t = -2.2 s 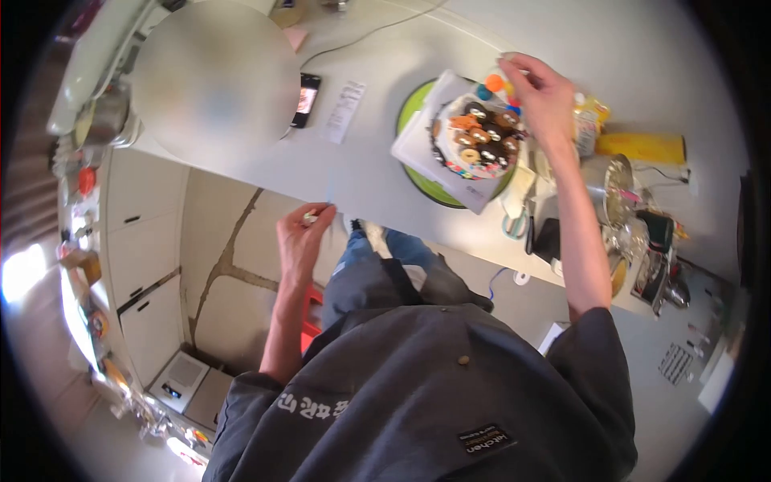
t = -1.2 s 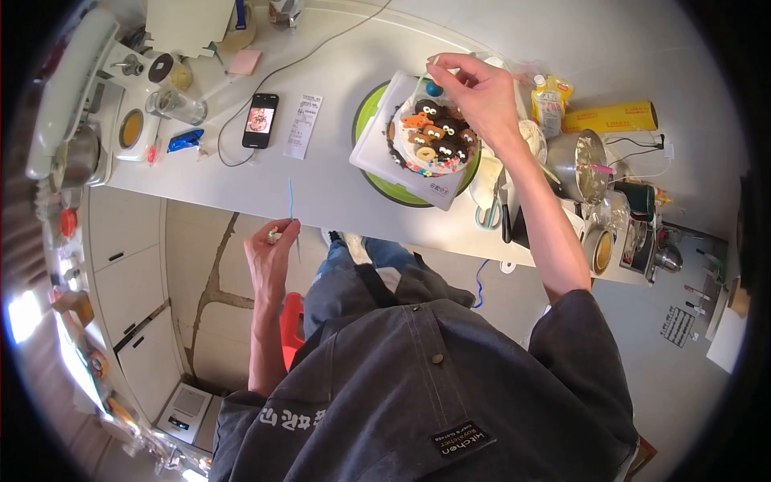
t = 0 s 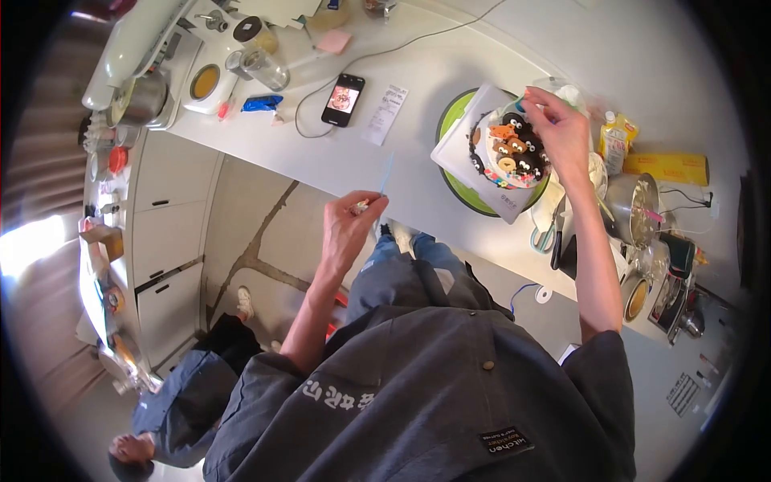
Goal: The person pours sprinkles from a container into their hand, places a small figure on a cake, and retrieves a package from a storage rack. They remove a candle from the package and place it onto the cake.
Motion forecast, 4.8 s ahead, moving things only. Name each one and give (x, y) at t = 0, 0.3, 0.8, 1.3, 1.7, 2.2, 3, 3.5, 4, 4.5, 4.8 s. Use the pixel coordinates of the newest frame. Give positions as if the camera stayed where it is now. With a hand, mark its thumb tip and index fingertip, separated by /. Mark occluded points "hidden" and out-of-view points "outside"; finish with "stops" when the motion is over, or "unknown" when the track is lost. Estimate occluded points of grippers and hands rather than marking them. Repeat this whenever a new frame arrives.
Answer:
thin blue candle: (385, 176) (420, 173) (505, 149) (549, 90) (534, 90) (527, 97) hidden hidden hidden hidden hidden
small decorative cake pick: (361, 206) (384, 206) (432, 189) (371, 199) (365, 201) (366, 202) (428, 204) (476, 180) (560, 115) (548, 113) (544, 111)
left hand: (383, 203)/(380, 199) (409, 201)/(408, 194) (455, 185)/(452, 173) (396, 191)/(395, 189) (390, 193)/(390, 192) (392, 195)/(391, 193) (445, 206)/(447, 179) (460, 223)/(457, 161) (385, 206)/(383, 186) (387, 209)/(386, 192) (389, 212)/(388, 194)
right hand: (527, 103)/(530, 94) (491, 157)/(489, 148) (525, 141)/(520, 136) (558, 89)/(557, 86) (543, 88)/(543, 85) (534, 98)/(535, 98) (437, 212)/(433, 198) (498, 187)/(495, 177) (571, 123)/(573, 117) (559, 123)/(558, 116) (552, 126)/(550, 117)

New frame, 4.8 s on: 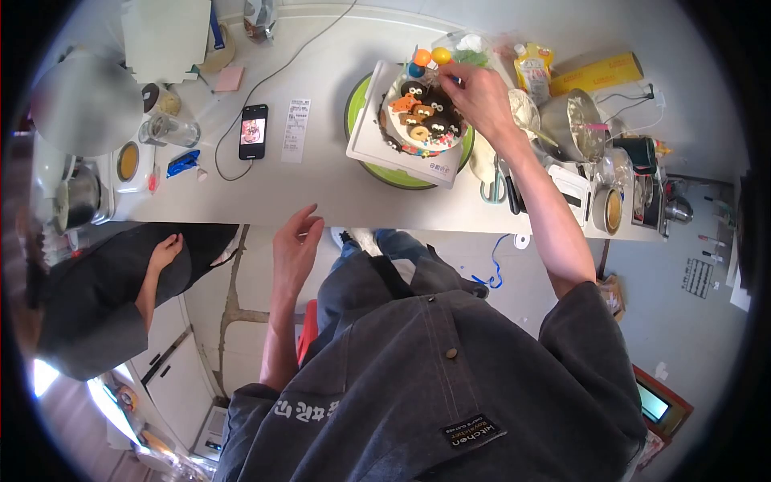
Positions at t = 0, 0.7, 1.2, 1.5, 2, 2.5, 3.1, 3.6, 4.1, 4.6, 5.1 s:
small white figure: (201, 175) (201, 175) (201, 175) (201, 175) (201, 175) (201, 175) (201, 175) (201, 175) (203, 177) (351, 229) (482, 287)
left hand: (319, 223)/(314, 206) (310, 245)/(304, 232) (294, 302)/(297, 303) (293, 280)/(296, 278) (336, 317)/(336, 315) (354, 283)/(352, 283) (286, 244)/(289, 253) (218, 188)/(215, 187) (207, 177)/(206, 184) (353, 241)/(354, 237) (484, 299)/(479, 291)
right hand: (447, 79)/(443, 71) (504, 165)/(501, 159) (471, 306)/(469, 305) (472, 286)/(468, 281) (500, 303)/(496, 300) (497, 274)/(492, 270) (491, 277)/(490, 274) (480, 288)/(479, 284) (478, 283)/(476, 281) (456, 248)/(454, 243) (492, 292)/(480, 293)

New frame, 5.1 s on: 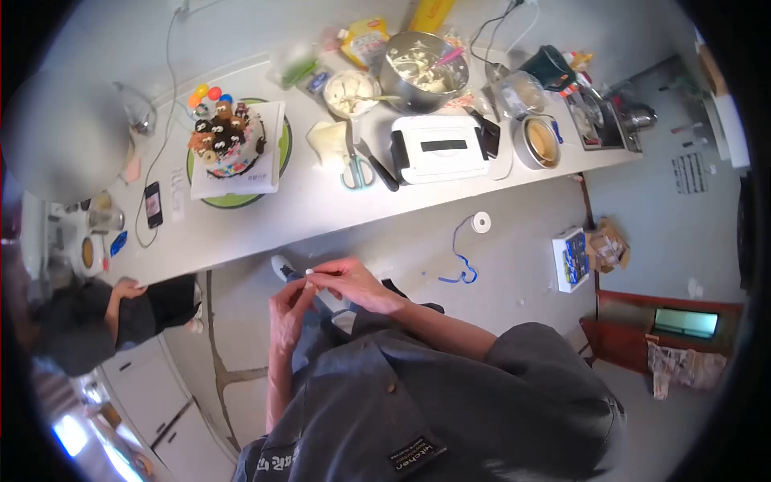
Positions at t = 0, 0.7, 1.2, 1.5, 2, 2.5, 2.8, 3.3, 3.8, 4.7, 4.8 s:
small white figure: (310, 274) (249, 403) outside outside outside outside outside outside outside stops
left hand: (313, 285)/(315, 280) (255, 409)/(252, 407) outside outside outside outside outside outside outside stops
right hand: (312, 275)/(308, 280) (249, 397)/(256, 398) outside outside outside outside outside outside outside stops

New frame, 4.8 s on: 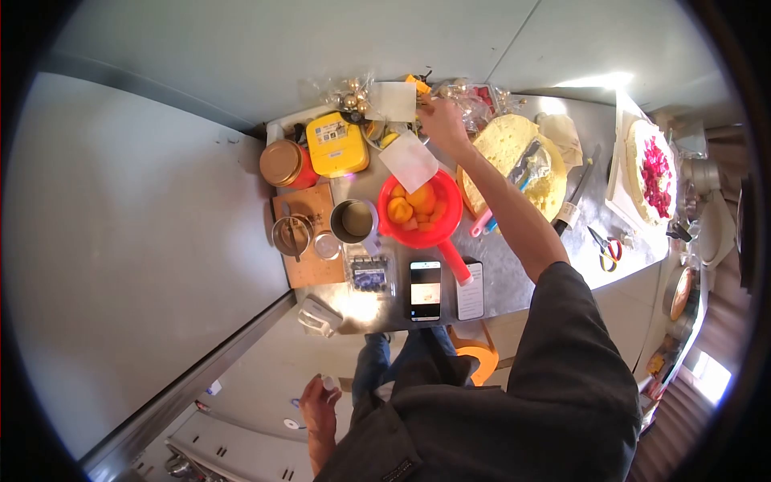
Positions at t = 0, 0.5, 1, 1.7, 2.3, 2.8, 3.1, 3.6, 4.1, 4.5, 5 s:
small white figure: (329, 383) (334, 380) (333, 382) (333, 385) (337, 389) hidden hidden hidden hidden hidden (350, 377)
small white backing sheet: (393, 101) (382, 113) (392, 105) stops
thin wooden stick: hidden hidden hidden hidden hidden (453, 212) (464, 206) (482, 195) hidden hidden hidden
translucent sheet of glue dots: (408, 161) (408, 161) (408, 161) (408, 161) (408, 161) (408, 161) (409, 158) (413, 153) (412, 227) (381, 274) (366, 290)
left hand: (317, 383)/(320, 375) (321, 380)/(324, 373) (323, 379)/(327, 371) (325, 380)/(330, 373) (327, 384)/(333, 376) (393, 272)/(398, 272) (449, 182)/(431, 174) (444, 178)/(439, 175) (411, 260)/(408, 257) (343, 330)/(354, 329) (334, 363)/(339, 355)
right hand: (421, 114)/(418, 106) (413, 133)/(401, 127) (426, 106)/(424, 104) (430, 110)/(427, 106) (438, 105)/(434, 97) (478, 184)/(478, 159) (486, 214)/(484, 198) (484, 190)/(480, 177) (443, 235)/(429, 246) (414, 314)/(397, 314) (390, 354)/(373, 349)

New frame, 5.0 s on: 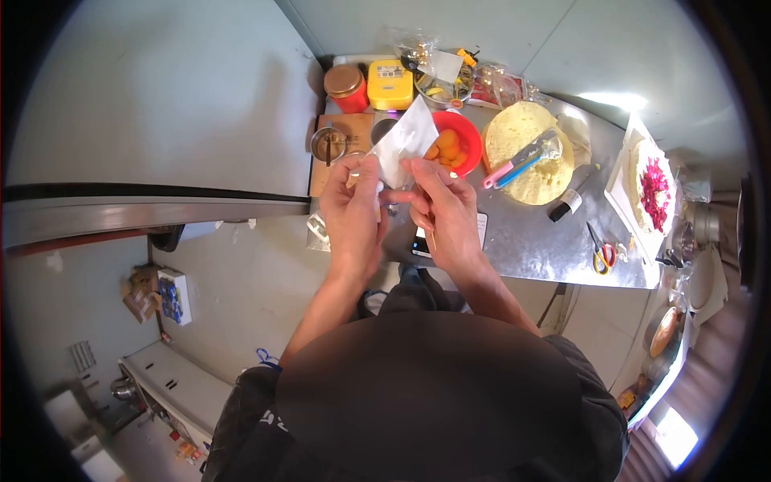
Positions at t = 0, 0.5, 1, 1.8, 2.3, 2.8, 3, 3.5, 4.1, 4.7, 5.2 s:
thin wooden stick: hidden hidden (401, 164) (395, 165) (392, 170) (396, 165) (403, 157) (393, 156) (435, 131) (424, 138) (406, 139)
translucent sheet of glue dots: (405, 142) (368, 143) (372, 141) (385, 132) (402, 134) (383, 122) (395, 121) (382, 122) (399, 119) (408, 123) (414, 126)
left hand: (373, 160)/(376, 163) (368, 172)/(370, 161) (374, 170)/(371, 155) (381, 174)/(371, 152) (376, 174)/(369, 156) (377, 168)/(372, 150) (390, 167)/(385, 145) (380, 157)/(374, 138) (385, 144)/(384, 127) (387, 139)/(392, 124) (394, 132)/(384, 128)
right hand: (422, 164)/(405, 167) (411, 171)/(398, 155) (420, 171)/(418, 169) (407, 176)/(413, 170) (405, 179)/(407, 183) (417, 167)/(407, 188) (422, 160)/(410, 181) (413, 157)/(401, 179) (452, 139)/(435, 157) (440, 147)/(435, 153) (418, 156)/(420, 149)

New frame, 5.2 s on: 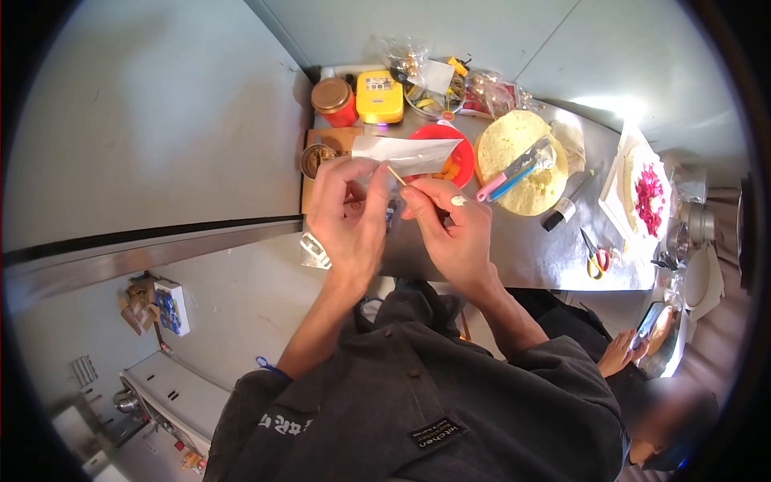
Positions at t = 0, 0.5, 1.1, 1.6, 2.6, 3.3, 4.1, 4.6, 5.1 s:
thin wooden stick: (396, 177) (385, 180) (381, 184) (410, 179) hidden hidden (418, 180) (436, 157) (486, 170)
translucent sheet of glue dots: (405, 154) (406, 161) (400, 170) (379, 155) (426, 166) (420, 176) (383, 163) (399, 152) (427, 60)
left hand: (384, 172)/(373, 169) (374, 172)/(364, 176) (367, 179)/(357, 180) (353, 165)/(348, 169) (391, 164)/(397, 176) (391, 177)/(394, 185) (383, 184)/(381, 175) (384, 170)/(383, 164) (412, 78)/(411, 69)
right hand: (409, 196)/(411, 187) (402, 198)/(405, 183) (394, 198)/(386, 208) (424, 191)/(409, 208) (418, 195)/(418, 188) (425, 204)/(426, 197) (431, 192)/(420, 203) (453, 166)/(429, 181) (498, 178)/(479, 187)

